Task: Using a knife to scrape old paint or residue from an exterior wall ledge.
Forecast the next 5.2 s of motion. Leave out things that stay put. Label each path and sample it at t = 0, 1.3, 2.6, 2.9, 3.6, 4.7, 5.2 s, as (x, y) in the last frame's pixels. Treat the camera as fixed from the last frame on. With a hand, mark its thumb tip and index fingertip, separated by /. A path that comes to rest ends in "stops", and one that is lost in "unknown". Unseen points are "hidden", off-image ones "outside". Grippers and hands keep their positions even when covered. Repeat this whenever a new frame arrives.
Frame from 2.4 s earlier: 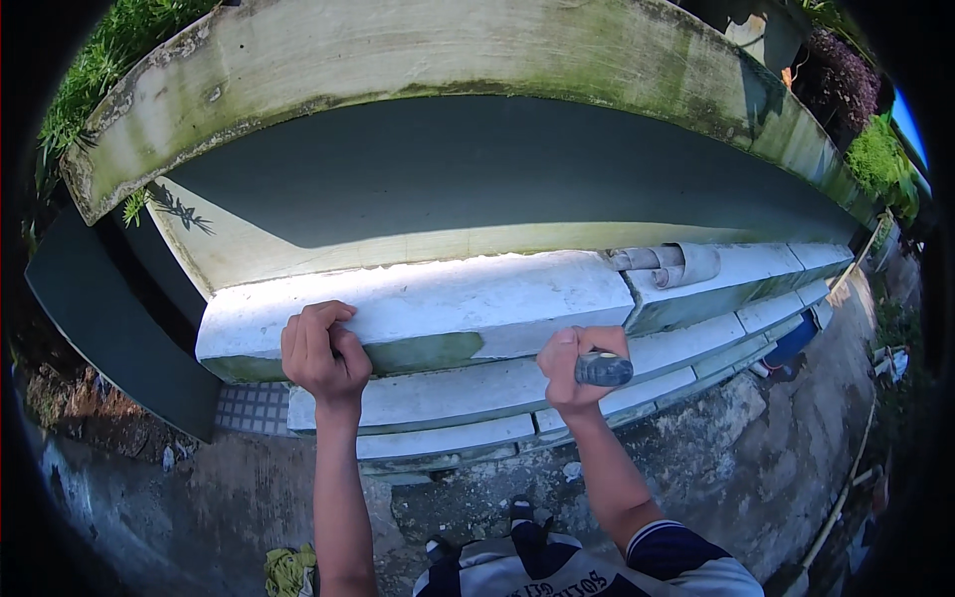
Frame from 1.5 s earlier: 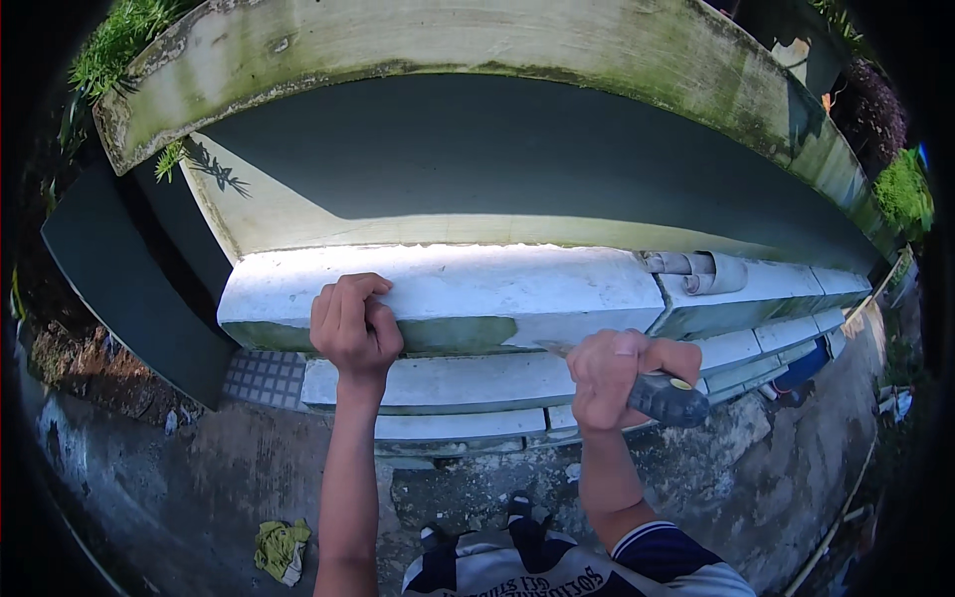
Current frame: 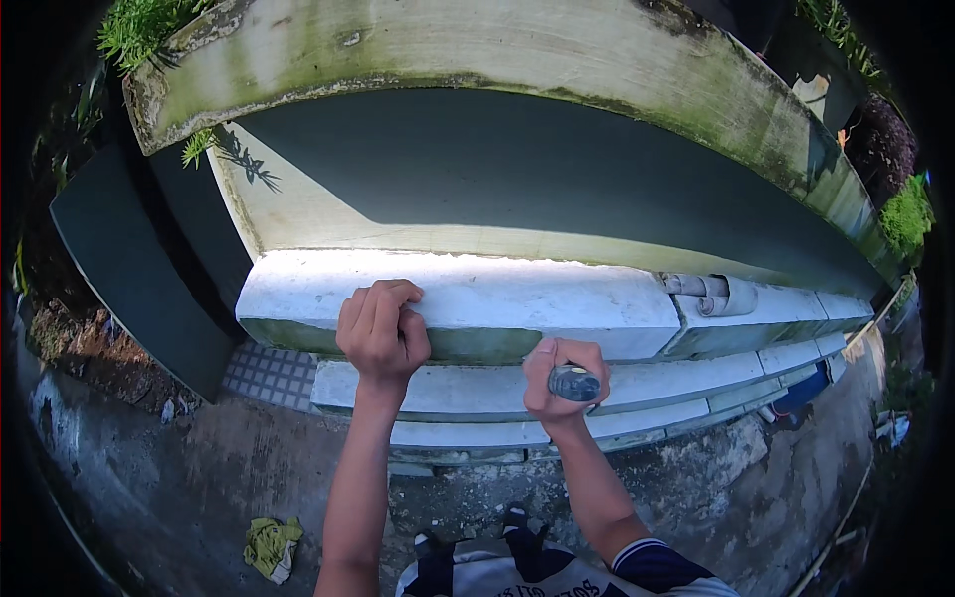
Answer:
knife with gray and yellow handle: (564, 378) (626, 402) (600, 390) (576, 380) (569, 386) (579, 394) (604, 390)
right hand: (555, 349)/(571, 360) (634, 365)/(647, 388) (648, 365)/(651, 380) (606, 346)/(612, 361) (614, 369)/(620, 381) (636, 373)/(639, 390) (667, 380)/(666, 393)

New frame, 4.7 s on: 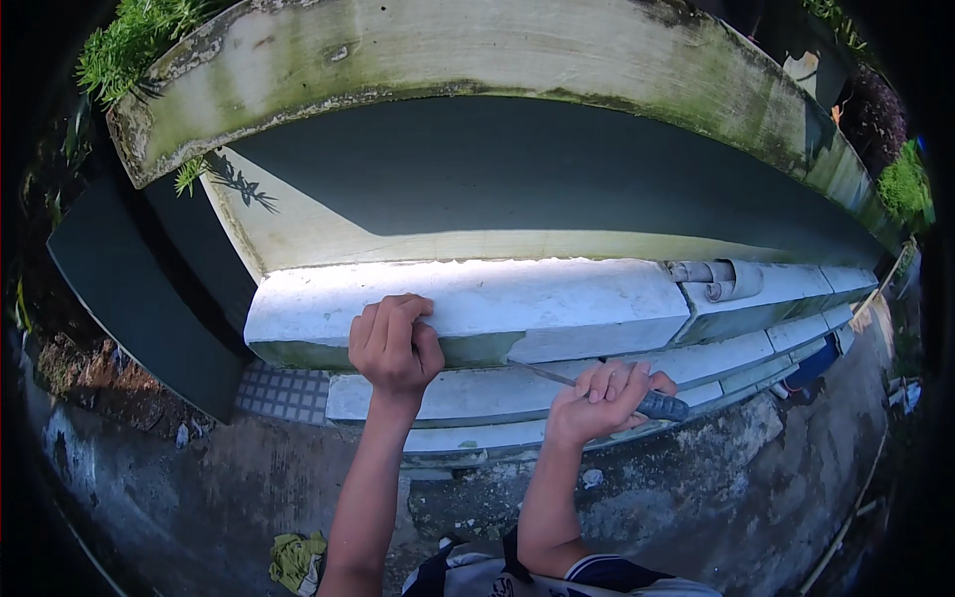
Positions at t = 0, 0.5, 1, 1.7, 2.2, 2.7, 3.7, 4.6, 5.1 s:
knife with gray and yellow handle: (594, 390) (618, 383) (623, 376) (610, 375) (561, 392) (572, 388) (574, 376) (586, 389) (551, 393)
left hand: (412, 320)/(424, 310) (415, 318)/(427, 310) (412, 317)/(423, 307) (413, 318)/(425, 309) (292, 305)/(292, 283) (250, 316)/(254, 285) (254, 307)/(259, 273) stops
right hand: (649, 364)/(653, 381) (680, 368)/(679, 382) (685, 356)/(681, 371) (675, 359)/(670, 377) (609, 358)/(611, 374) (640, 377)/(641, 385) (644, 354)/(647, 370) (644, 368)/(645, 381) (613, 374)/(619, 394)

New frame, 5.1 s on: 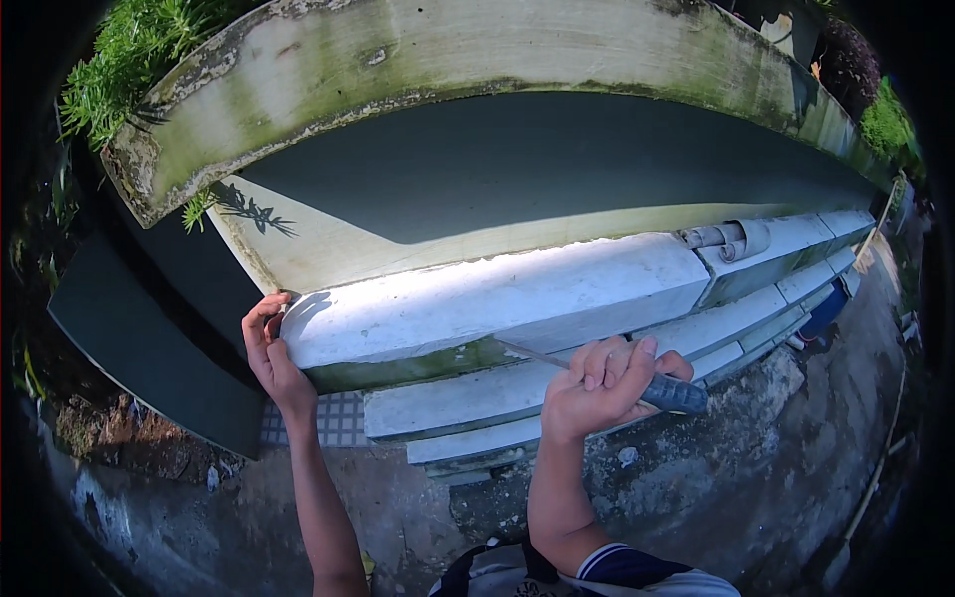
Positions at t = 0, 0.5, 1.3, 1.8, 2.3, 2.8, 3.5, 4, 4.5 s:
knife with gray and yellow handle: (595, 372) (593, 373) (553, 432) (554, 441) (649, 396) (598, 344) (602, 357) (604, 372) (618, 368)
left hand: (279, 344)/(277, 307) (277, 342)/(275, 306) (272, 340)/(271, 301) (262, 333)/(263, 299) (290, 345)/(294, 313) (301, 351)/(307, 319) (303, 356)/(312, 327) (287, 371)/(303, 375) (290, 371)/(303, 371)
right hand: (651, 343)/(658, 361) (646, 341)/(649, 361) (527, 425)/(536, 424) (516, 447)/(536, 429) (700, 397)/(682, 366) (659, 319)/(663, 312) (667, 331)/(666, 348) (657, 340)/(656, 366) (661, 322)/(662, 356)

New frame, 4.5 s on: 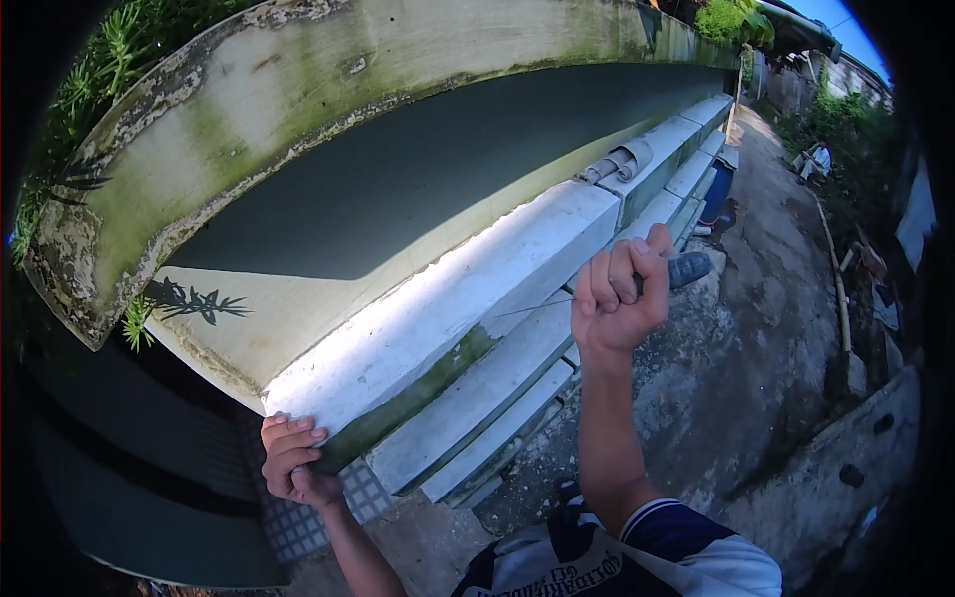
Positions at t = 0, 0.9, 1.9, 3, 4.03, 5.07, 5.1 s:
knife with gray and yellow handle: (601, 291) (589, 372) (602, 323) (594, 310) (573, 310) (598, 296) (595, 299)
left hand: (300, 460)/(311, 454) (300, 464)/(307, 460) (294, 461)/(303, 457) (289, 464)/(298, 466) (275, 463)/(290, 457) (276, 445)/(288, 430) (277, 445)/(289, 430)
right hand: (617, 238)/(630, 265) (600, 344)/(601, 336) (673, 286)/(659, 283) (639, 268)/(639, 274) (641, 299)/(612, 273) (648, 303)/(634, 287) (657, 301)/(629, 288)

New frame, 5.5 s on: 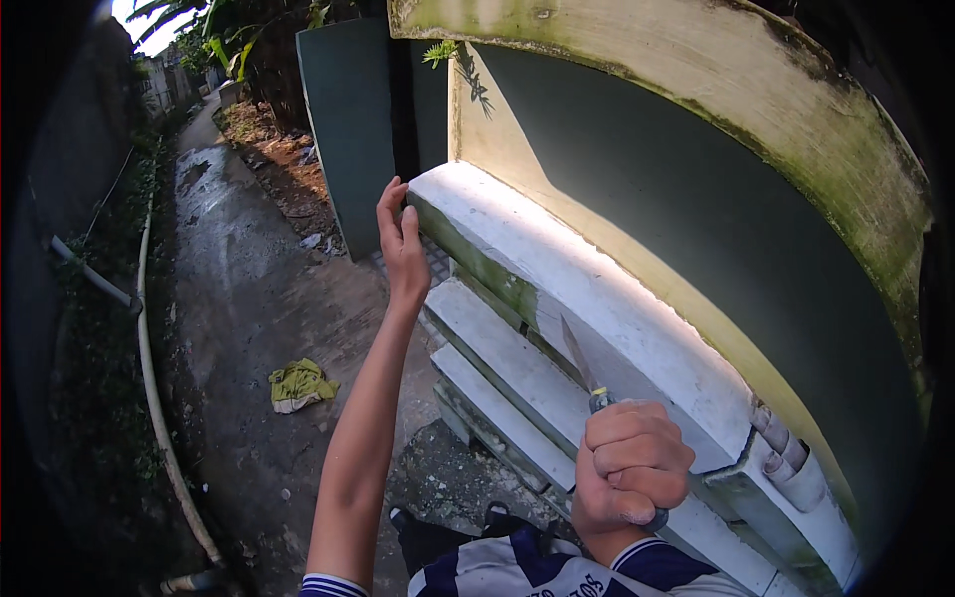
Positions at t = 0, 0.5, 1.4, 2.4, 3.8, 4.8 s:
knife with gray and yellow handle: (603, 403) (561, 379) (576, 378) (562, 382) (587, 402) (586, 410)
left hand: (406, 207)/(401, 183) (449, 416)/(445, 393) (534, 411)/(540, 376) (537, 410)/(539, 373) unknown
right hand: (623, 521)/(618, 465) (559, 446)/(566, 429) (578, 432)/(582, 423) (578, 434)/(577, 419) (595, 501)/(591, 469) (579, 470)/(584, 455)

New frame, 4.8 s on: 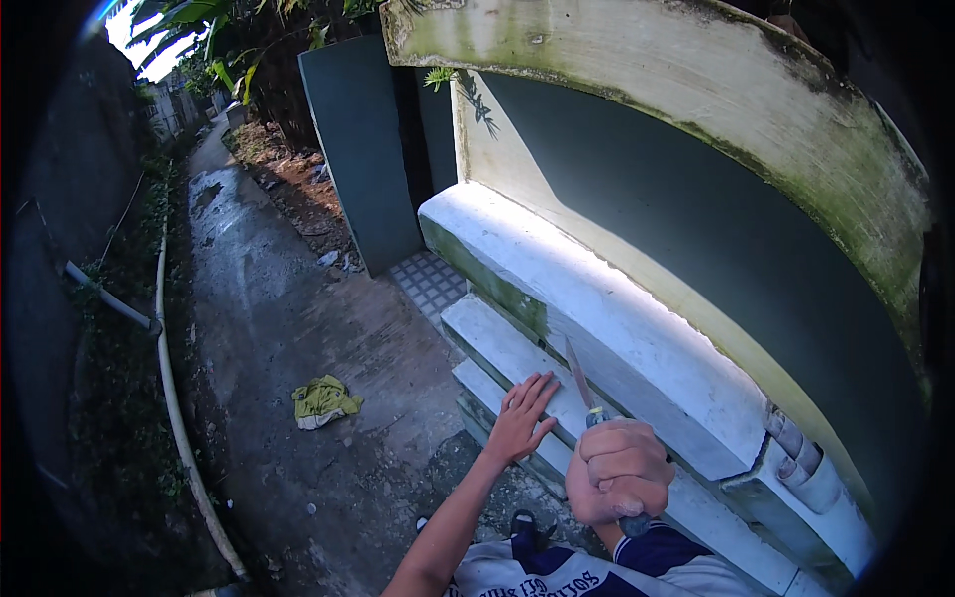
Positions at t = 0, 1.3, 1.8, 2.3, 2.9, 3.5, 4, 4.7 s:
knife with gray and yellow handle: (598, 422) (578, 411) (586, 436) (573, 413) (576, 417) (580, 399) (581, 408) (575, 403)
right hand: (592, 480)/(598, 465) (590, 463)/(589, 453) (575, 493)/(582, 481) (577, 464)/(587, 457) (577, 473)/(582, 457) (595, 449)/(595, 436) (596, 468)/(597, 451) (598, 462)/(596, 451)

